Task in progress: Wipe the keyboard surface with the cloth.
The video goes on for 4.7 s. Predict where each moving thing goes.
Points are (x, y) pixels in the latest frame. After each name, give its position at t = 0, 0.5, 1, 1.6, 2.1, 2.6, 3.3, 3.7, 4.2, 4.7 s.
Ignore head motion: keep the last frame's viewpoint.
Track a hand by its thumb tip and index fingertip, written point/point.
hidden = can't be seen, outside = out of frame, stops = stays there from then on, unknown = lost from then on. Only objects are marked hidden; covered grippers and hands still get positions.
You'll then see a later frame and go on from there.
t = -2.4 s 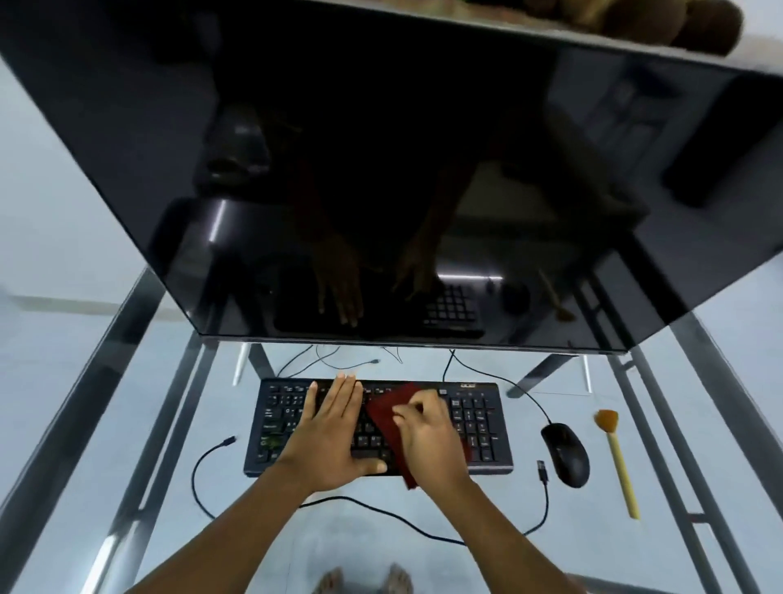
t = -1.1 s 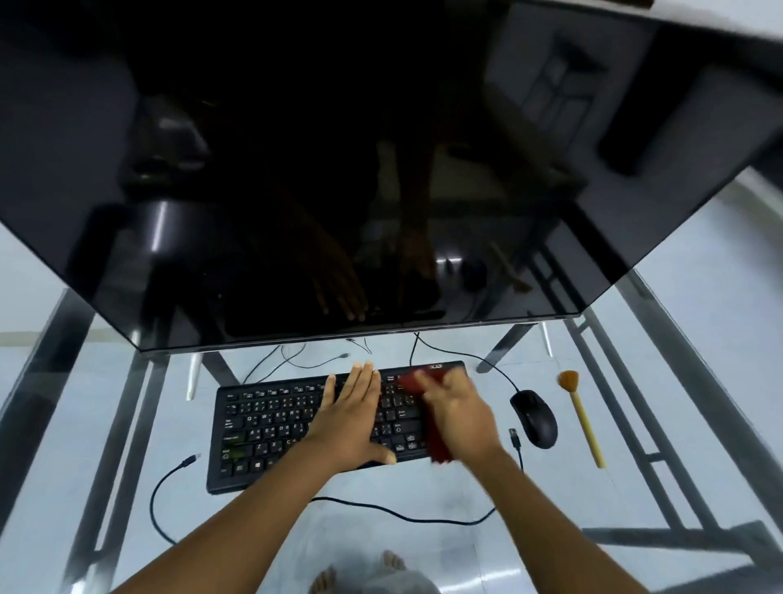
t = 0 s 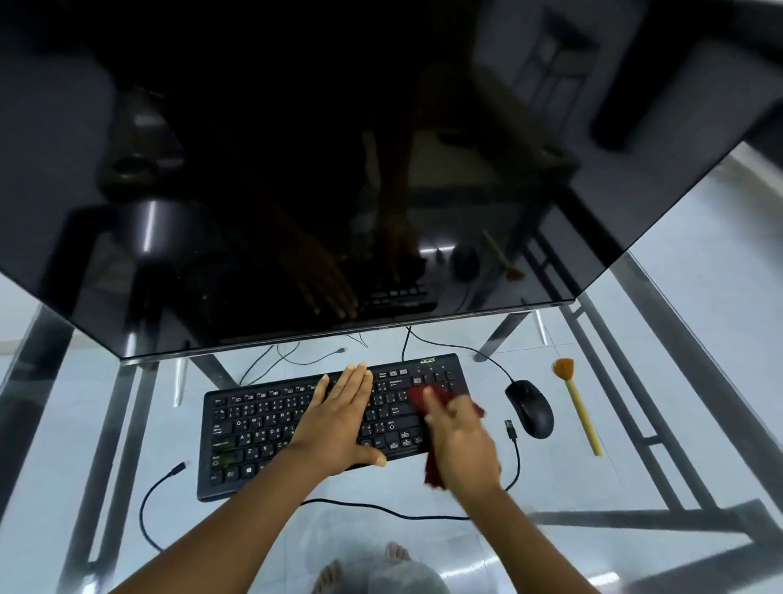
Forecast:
dark red cloth: (431, 416) (439, 422) (411, 407) (413, 428) (451, 417) (397, 434) (330, 445) (322, 433) (312, 419) (329, 442)
left hand: (390, 453)/(368, 362) (391, 453)/(369, 362) (391, 454)/(368, 363) (390, 453)/(367, 363) (390, 455)/(367, 364) (381, 450)/(352, 365) (311, 491)/(270, 420) (309, 487)/(271, 403) (302, 481)/(268, 388) (307, 477)/(268, 387)
right hand: (411, 418)/(429, 420) (434, 399)/(435, 391) (408, 389)/(402, 368) (409, 421)/(411, 405) (455, 392)/(455, 378) (384, 431)/(379, 404) (329, 457)/(336, 439) unknown

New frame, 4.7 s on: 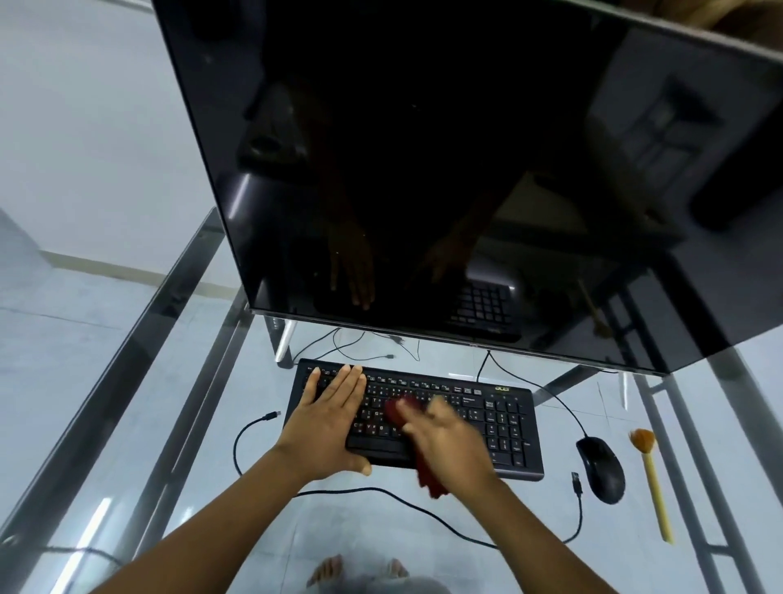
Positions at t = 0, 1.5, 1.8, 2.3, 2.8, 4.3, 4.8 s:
dark red cloth: (409, 435) (354, 391) (344, 395) (298, 426) (338, 425) (308, 432) (303, 428)
left hand: (379, 461)/(363, 368) (326, 451)/(296, 364) (325, 451)/(294, 364) (322, 451)/(293, 368) (323, 452)/(293, 366) (321, 464)/(294, 366) (320, 463)/(295, 366)
right hand: (408, 427)/(393, 408) (348, 371)/(349, 351) (334, 381)/(332, 370) (292, 454)/(303, 437) (340, 431)/(321, 415) (307, 441)/(291, 431) (303, 441)/(291, 431)

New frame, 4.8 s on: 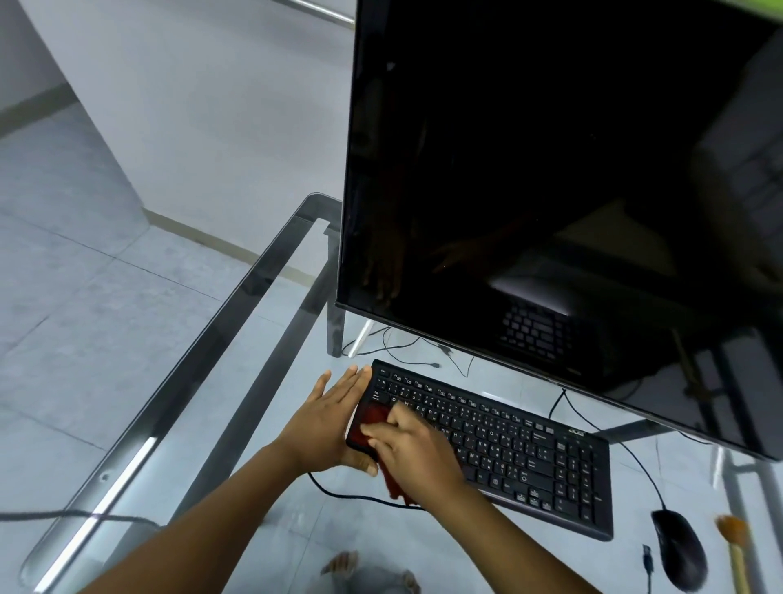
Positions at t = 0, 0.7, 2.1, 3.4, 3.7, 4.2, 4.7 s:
dark red cloth: (372, 431) (386, 438) (393, 419) (428, 384) (433, 424) (367, 426) (445, 435)
left hand: (384, 470)/(370, 367) (382, 472)/(370, 367) (389, 461)/(370, 367) (391, 459)/(380, 373) (391, 459)/(376, 375) (381, 465)/(365, 385) (390, 462)/(376, 375)
right hand: (370, 444)/(360, 431) (373, 464)/(380, 449) (381, 410)/(382, 400) (414, 404)/(416, 376) (443, 398)/(452, 372) (365, 453)/(359, 429) (442, 419)/(442, 392)

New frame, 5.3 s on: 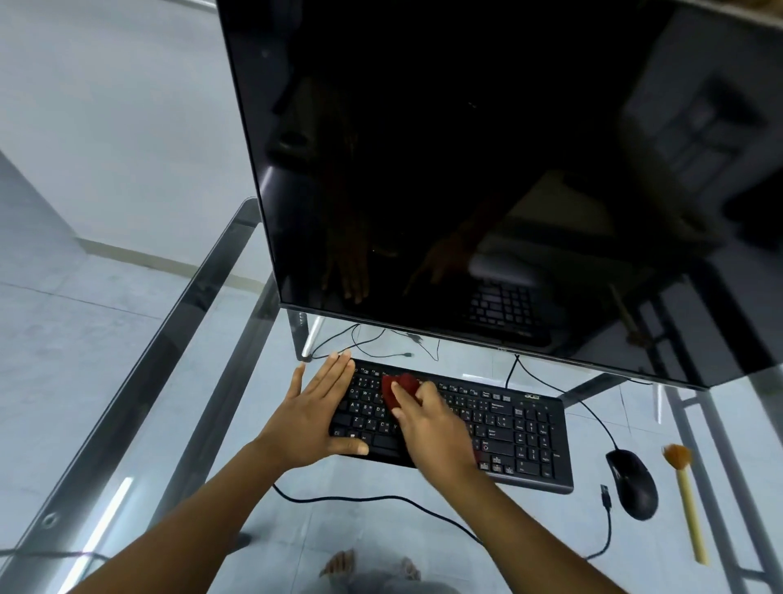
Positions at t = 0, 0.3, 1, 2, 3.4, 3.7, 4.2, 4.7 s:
dark red cloth: (399, 391) (419, 397) (403, 410) (443, 418) (439, 439) (463, 448) (498, 450) (510, 436)
left hand: (371, 447)/(351, 360) (372, 448)/(352, 358) (373, 447)/(348, 358) (413, 452)/(393, 362) (419, 457)/(397, 377) (419, 457)/(398, 376) (421, 448)/(399, 377) (481, 454)/(461, 393)
right hand: (392, 426)/(394, 393) (422, 378)/(425, 353) (407, 385)/(405, 359) (448, 397)/(441, 374) (445, 429)/(438, 396) (466, 437)/(460, 409) (502, 432)/(504, 402) (511, 441)/(509, 416)

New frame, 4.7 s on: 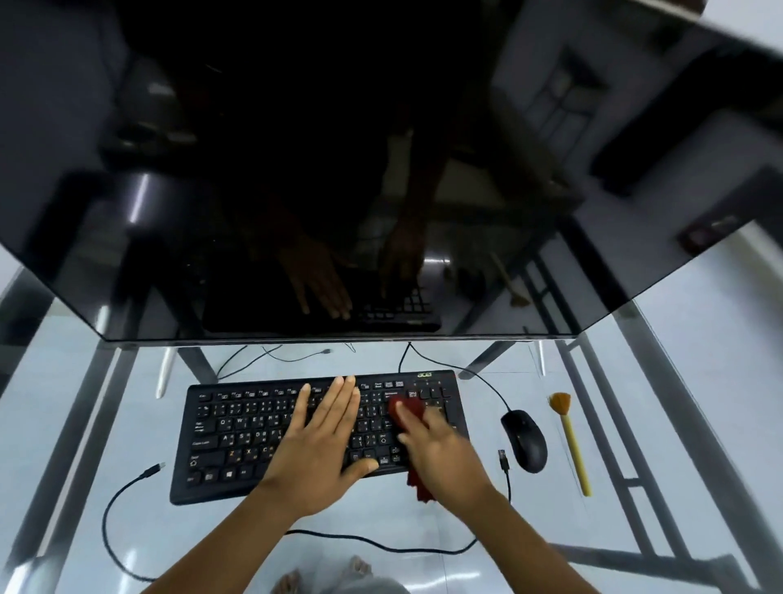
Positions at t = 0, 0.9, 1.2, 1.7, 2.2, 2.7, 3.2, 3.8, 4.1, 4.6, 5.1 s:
dark red cloth: (405, 429) (421, 411) (429, 408) (403, 386) (438, 442) (441, 441) (423, 412) (419, 419) (414, 415) (435, 480) (398, 427)
right hand: (406, 434)/(403, 408) (414, 382)/(413, 362) (423, 372)/(417, 354) (398, 402)/(395, 378) (435, 433)/(429, 410) (440, 436)/(428, 417) (430, 428)/(420, 408) (418, 390)/(421, 372) (412, 397)/(413, 370) (432, 466)/(432, 420) (390, 443)/(393, 403)

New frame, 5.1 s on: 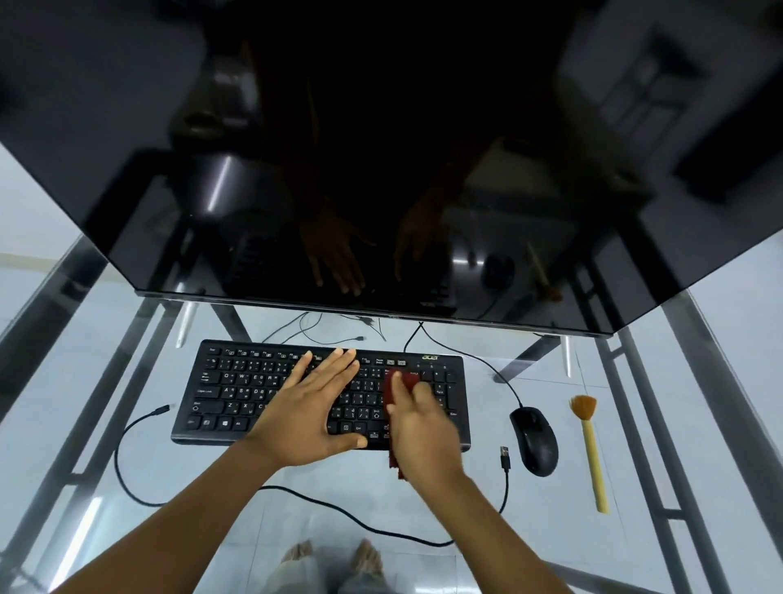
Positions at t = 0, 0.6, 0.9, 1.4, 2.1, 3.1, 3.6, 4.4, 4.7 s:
dark red cloth: (394, 404) (407, 395) (344, 388) (302, 390) (255, 383) (233, 427) (253, 435) (276, 371) (233, 387)
left hand: (369, 439)/(357, 358) (324, 427)/(299, 344) (285, 434)/(265, 355) (248, 435)/(206, 344) (214, 444)/(182, 344) (208, 453)/(179, 344) (212, 451)/(184, 347) (212, 430)/(183, 348) (208, 431)/(187, 348)
right hand: (384, 419)/(392, 380) (415, 363)/(422, 337) (343, 385)/(347, 356) (303, 360)/(310, 333) (250, 353)/(251, 325) (237, 424)/(209, 409) (253, 448)/(236, 432) (282, 329)/(295, 314) (231, 351)/(229, 324)

